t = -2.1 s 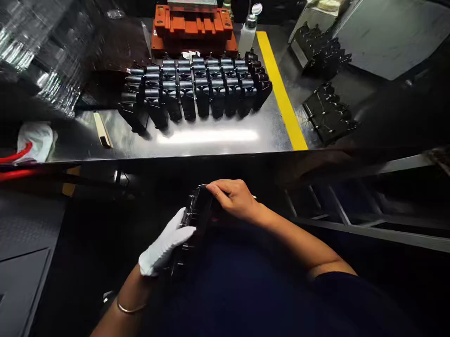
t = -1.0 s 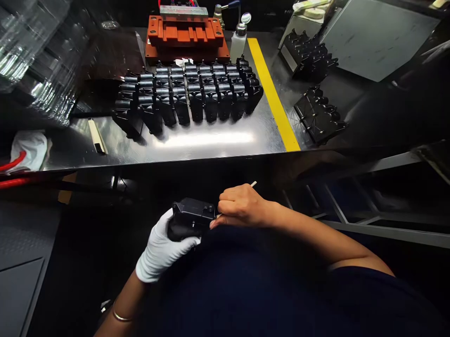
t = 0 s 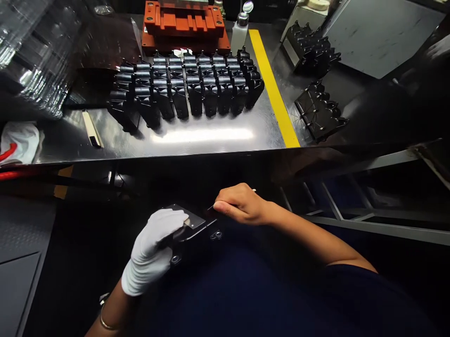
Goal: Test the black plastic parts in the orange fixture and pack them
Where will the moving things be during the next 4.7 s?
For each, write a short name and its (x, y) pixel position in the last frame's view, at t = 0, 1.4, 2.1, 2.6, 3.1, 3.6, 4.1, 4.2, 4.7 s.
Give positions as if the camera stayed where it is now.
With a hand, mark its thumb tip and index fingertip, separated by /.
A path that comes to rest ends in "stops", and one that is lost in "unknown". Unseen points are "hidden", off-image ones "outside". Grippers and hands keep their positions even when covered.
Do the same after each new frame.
black plastic part: (193, 232) (190, 218) (178, 202) (178, 204) (181, 209) (181, 214) (179, 210) stops
thin deburring knife: (232, 200) (223, 203) (214, 192) (213, 195) (216, 192) (212, 196) (227, 211) (225, 213) (225, 206)
left hand: (181, 240)/(184, 224) (189, 226)/(187, 206) (174, 202)/(177, 191) (177, 202)/(181, 191) (178, 209)/(188, 196) (180, 213)/(183, 201) (182, 217)/(183, 204) (182, 216)/(182, 206) (179, 211)/(182, 204)
right hand: (215, 207)/(224, 214) (205, 232)/(216, 215) (207, 186)/(196, 184) (205, 189)/(204, 195) (210, 188)/(209, 193) (207, 195)/(205, 200) (204, 245)/(227, 227) (204, 241)/(223, 225) (201, 232)/(224, 221)

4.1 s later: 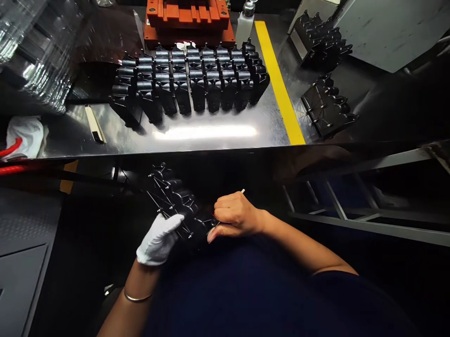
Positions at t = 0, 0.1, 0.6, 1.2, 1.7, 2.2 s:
black plastic part: (180, 206) (179, 206) (180, 203) (186, 189) (176, 201) (172, 208)
thin deburring knife: (229, 208) (226, 210) (227, 203) (235, 180) (220, 193) (218, 204)
left hand: (183, 214)/(184, 201) (183, 212)/(184, 203) (181, 207)/(184, 201) (187, 213)/(183, 200) (174, 203)/(177, 184) (172, 218)/(175, 208)
right hand: (205, 241)/(228, 225) (205, 238)/(225, 222) (202, 228)/(225, 218) (214, 192)/(212, 177) (203, 193)/(205, 198) (198, 232)/(207, 217)

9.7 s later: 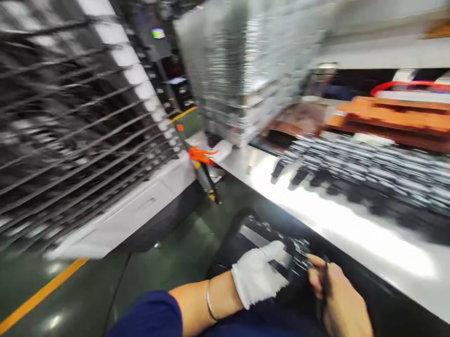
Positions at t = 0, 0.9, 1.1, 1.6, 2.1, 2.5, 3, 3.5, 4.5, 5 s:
black plastic part: (274, 251) (289, 268) (287, 274) (276, 264) (268, 273) (257, 238) (252, 237) (261, 248) (262, 249) (281, 274)
thin deburring knife: (324, 286) (331, 307) (349, 311) (346, 313) (342, 291) (328, 302) (330, 307) (345, 312) (352, 329) (369, 329)
left hand: (281, 244)/(302, 251) (279, 261)/(299, 259) (274, 260)/(289, 258) (271, 261)/(300, 259) (266, 268)/(281, 256) (277, 259)/(267, 231) (279, 270)/(271, 246) (282, 289)/(277, 260) (288, 275)/(283, 268) (289, 286)/(295, 290)
right hand: (321, 264)/(300, 264) (329, 290)/(307, 282) (360, 301)/(329, 288) (325, 298)/(310, 288) (329, 274)/(310, 269) (316, 290)/(295, 287) (317, 289)/(298, 295) (321, 284)/(306, 283) (308, 299)/(310, 317) (306, 336)/(325, 328)

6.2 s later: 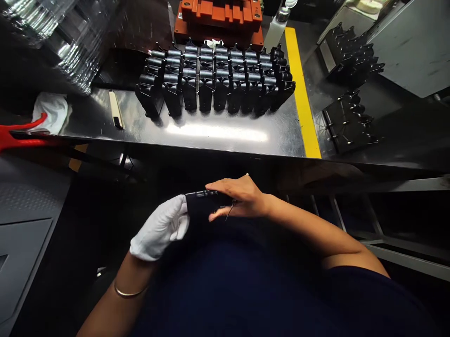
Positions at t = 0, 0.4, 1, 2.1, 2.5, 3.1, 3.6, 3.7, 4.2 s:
black plastic part: (202, 208) (198, 214) (201, 220) (199, 221) (198, 220) (194, 214) (193, 215) (194, 221) (193, 217)
thin deburring knife: (236, 198) (227, 192) (224, 197) (229, 207) (223, 206) (232, 193) (223, 202) (233, 187) (231, 195)
left hand: (194, 200)/(198, 198) (193, 195)/(192, 207) (199, 204)/(192, 216) (191, 199)/(185, 217) (192, 199)/(185, 215) (184, 187)/(185, 208) (190, 182)/(192, 201) (190, 182)/(194, 199) (185, 183)/(190, 201)
right hand: (210, 224)/(202, 195) (212, 193)/(207, 195) (212, 195)/(213, 203) (213, 210)/(219, 221) (215, 235)/(223, 225) (201, 218)/(219, 205) (210, 203)/(222, 209) (213, 188)/(218, 197) (208, 193)/(212, 201)

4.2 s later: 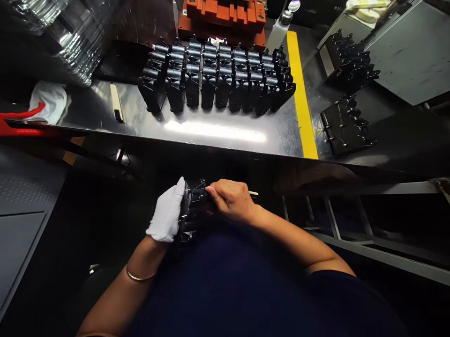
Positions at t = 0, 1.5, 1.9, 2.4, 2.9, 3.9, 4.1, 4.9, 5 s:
black plastic part: (193, 212) (191, 194) (179, 189) (183, 190) (185, 184) (207, 184) (201, 178) (196, 159) (194, 159)
thin deburring knife: (231, 191) (223, 181) (218, 189) (232, 199) (222, 192) (238, 199) (236, 193) (233, 176) (233, 177)
left hand: (185, 178)/(189, 196) (196, 186)/(195, 185) (192, 193)/(186, 186) (196, 197)/(187, 192) (184, 178)/(184, 175) (187, 157)/(192, 153) (189, 162)/(191, 154) (183, 130)/(182, 123) (184, 134)/(182, 126)
right hand: (208, 188)/(211, 196) (210, 184)/(211, 185) (211, 184)/(200, 187) (211, 190)/(202, 190) (208, 202)/(207, 181) (219, 207)/(222, 200) (219, 200)/(219, 189) (213, 182)/(211, 166) (213, 182)/(211, 166)

